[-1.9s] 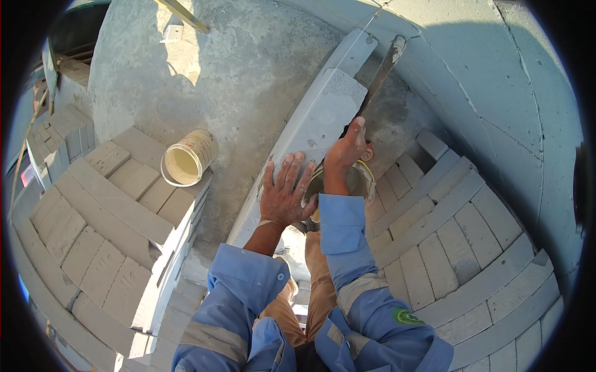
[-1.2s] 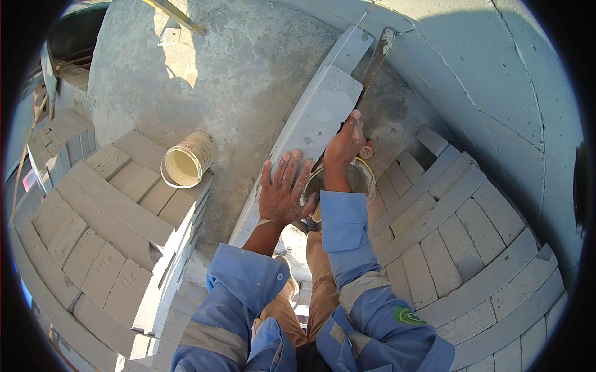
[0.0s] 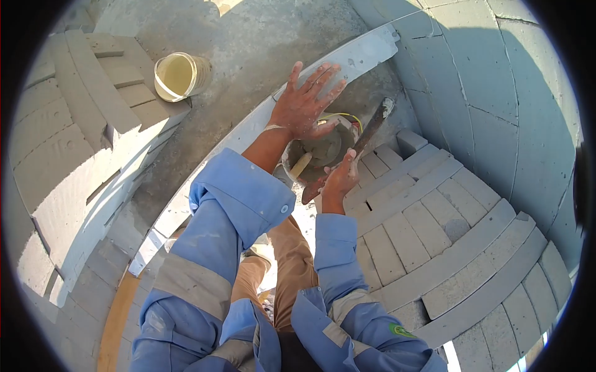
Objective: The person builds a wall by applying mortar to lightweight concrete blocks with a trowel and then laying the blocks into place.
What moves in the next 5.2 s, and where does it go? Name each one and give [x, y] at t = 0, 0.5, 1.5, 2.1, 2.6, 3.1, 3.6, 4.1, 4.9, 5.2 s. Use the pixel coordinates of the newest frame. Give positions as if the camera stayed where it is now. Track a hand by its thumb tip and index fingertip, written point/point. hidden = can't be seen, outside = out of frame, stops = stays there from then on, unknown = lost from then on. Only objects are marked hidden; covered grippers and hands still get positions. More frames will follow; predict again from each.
machete with wooden handle: [363, 139] [256, 233] [227, 265] [224, 284] [238, 300] [234, 315] [202, 299] [220, 301] [222, 295] [222, 296]
grey lightweight concrete block: hidden [238, 298] [238, 298] [238, 298] [238, 298] [238, 298] [238, 298] [236, 295] [245, 288] [245, 287]
left hand: [333, 125]/[342, 85] [211, 277]/[196, 267] [249, 301]/[256, 303] [245, 300]/[260, 297] [267, 339]/[266, 335] [258, 353]/[261, 350] [247, 305]/[255, 304] [246, 299]/[253, 291] [251, 291]/[258, 279] [251, 293]/[258, 281]
right hand: [356, 151]/[339, 153] [262, 244]/[271, 245] [232, 272]/[235, 265] [228, 293]/[233, 288] [248, 318]/[248, 315] [233, 332]/[234, 326] [206, 303]/[210, 298] [223, 302]/[225, 297] [226, 296]/[229, 290] [226, 297]/[229, 290]

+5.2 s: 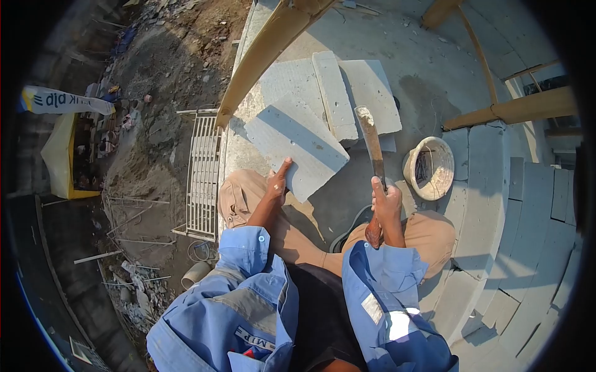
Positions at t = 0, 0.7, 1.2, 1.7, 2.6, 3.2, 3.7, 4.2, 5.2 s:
machete with wooden handle: [376, 163] [387, 156] [352, 164] [335, 146] [325, 148] [323, 148] [321, 145] [372, 149] [297, 166]
grey lightweight concrete block: [297, 147] [285, 157] [283, 137] [283, 137] [284, 136] [283, 137] [282, 138] [283, 137] [286, 151]
left hand: [289, 159]/[279, 168] [270, 146]/[266, 137] [279, 125]/[272, 106] [262, 137]/[244, 143] [262, 137]/[246, 141] [262, 138]/[245, 144] [260, 138]/[247, 144] [253, 135]/[253, 142] [253, 154]/[262, 158]
right hand: [375, 177]/[375, 196] [388, 174]/[382, 189] [369, 184]/[362, 192] [357, 149]/[362, 163] [347, 144]/[359, 156] [347, 146]/[360, 157] [347, 142]/[366, 150] [377, 177]/[377, 187] [299, 199]/[311, 207]

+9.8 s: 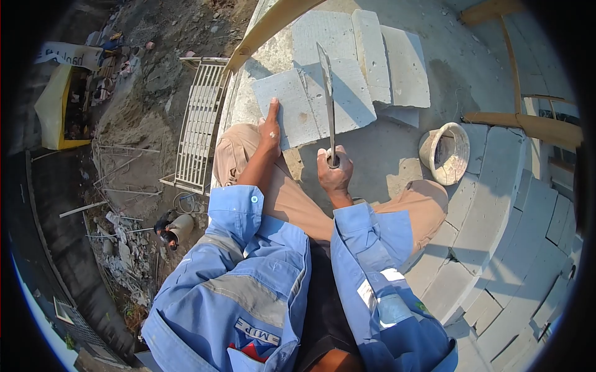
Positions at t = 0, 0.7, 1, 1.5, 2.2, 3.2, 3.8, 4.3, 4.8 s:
machete with wooden handle: [331, 107] [334, 104] [332, 105] [323, 108] [320, 107] [333, 106] [332, 100] [314, 112] [322, 104]

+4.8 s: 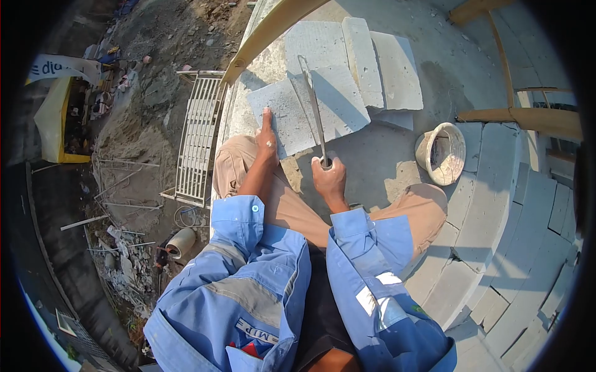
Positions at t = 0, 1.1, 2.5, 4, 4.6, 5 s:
machete with wooden handle: [316, 112] [325, 111] [339, 85] [310, 108] [394, 128] [381, 122]
grey lightweight concrete block: [308, 112] [308, 112] [309, 102] [310, 100] [313, 114] [309, 86]
left hand: [268, 107]/[277, 116] [266, 110]/[279, 117] [266, 116]/[286, 126] [260, 118]/[279, 123] [287, 133]/[263, 107] [288, 125]/[258, 78]
right hand: [316, 160]/[323, 164] [318, 161]/[324, 166] [340, 151]/[348, 156] [338, 155]/[348, 158] [382, 177]/[387, 185] [372, 174]/[376, 179]

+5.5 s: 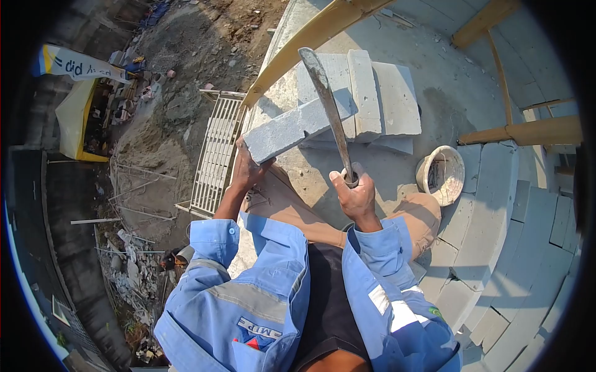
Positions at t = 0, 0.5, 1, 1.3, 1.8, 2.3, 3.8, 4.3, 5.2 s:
machete with wooden handle: [332, 113] [323, 111] [302, 131] [325, 116] [313, 124] [312, 135] [460, 131] [432, 115] [404, 110]
grey lightweight concrete block: [298, 126] [296, 128] [299, 127] [298, 129] [300, 129] [304, 132] [390, 101] stops
left hand: [272, 159]/[254, 133] [272, 163]/[250, 140] [271, 162]/[255, 139] [272, 163]/[256, 141] [274, 163]/[256, 143] [275, 166]/[256, 143] [370, 93]/[364, 97] stops
right hand: [335, 175]/[345, 181] [321, 175]/[330, 180] [321, 178]/[330, 180] [325, 177]/[333, 181] [323, 180]/[333, 184] [327, 184]/[335, 186] [451, 167]/[432, 169] [429, 145]/[410, 151] [417, 135]/[402, 149]

